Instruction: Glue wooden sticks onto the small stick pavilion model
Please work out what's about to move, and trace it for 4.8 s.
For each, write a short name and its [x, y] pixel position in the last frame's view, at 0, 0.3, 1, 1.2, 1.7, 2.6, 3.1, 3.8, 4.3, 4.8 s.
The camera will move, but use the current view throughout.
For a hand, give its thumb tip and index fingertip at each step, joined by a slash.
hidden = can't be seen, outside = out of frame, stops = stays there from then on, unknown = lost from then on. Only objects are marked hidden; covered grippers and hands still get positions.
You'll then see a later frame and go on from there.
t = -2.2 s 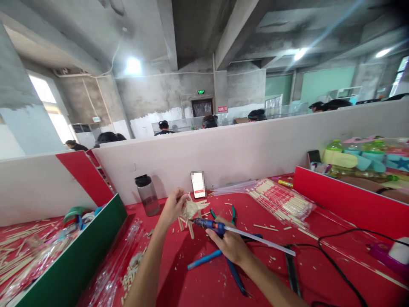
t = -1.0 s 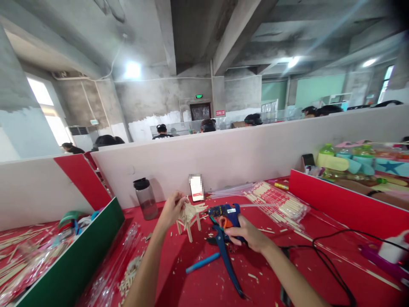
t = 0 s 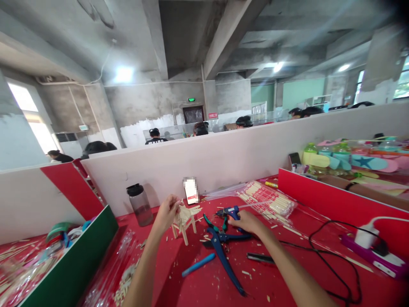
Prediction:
left hand: [182, 201]/[179, 205] [181, 201]/[179, 203] [185, 212]/[184, 216] [187, 215]/[185, 219] [185, 214]/[185, 219] [179, 209]/[181, 209] stops
right hand: [230, 222]/[237, 225] [235, 218]/[239, 217] [185, 216]/[184, 217] [186, 218]/[185, 218] [186, 220]/[185, 220] [187, 229]/[187, 232] [187, 228]/[186, 231] [186, 228]/[183, 231] [186, 229]/[183, 231] [200, 213]/[198, 213]

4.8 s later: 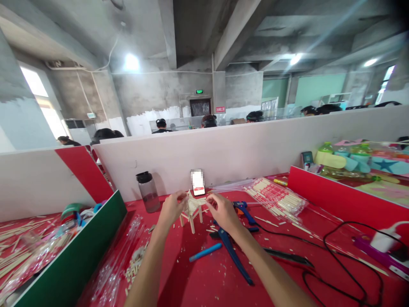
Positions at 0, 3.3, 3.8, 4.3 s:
black smartphone: [198, 182] [198, 182] [169, 241] outside
right hand: [208, 203]/[206, 203] [224, 217]/[220, 209] [229, 222]/[223, 213] [230, 221]/[225, 214]

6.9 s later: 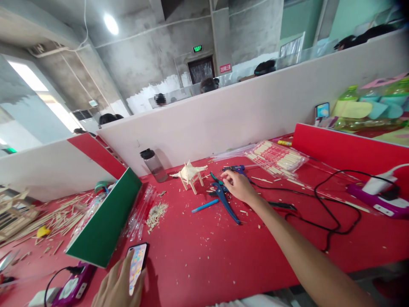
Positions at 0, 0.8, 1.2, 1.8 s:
black smartphone: [136, 268] [121, 285] stops
left hand: [140, 275]/[135, 253] [158, 215]/[158, 216] [155, 209]/[157, 208] [168, 208]/[170, 210]
right hand: [225, 180]/[222, 179] [218, 187]/[216, 189] [215, 190]/[212, 192] [171, 211]/[167, 211]

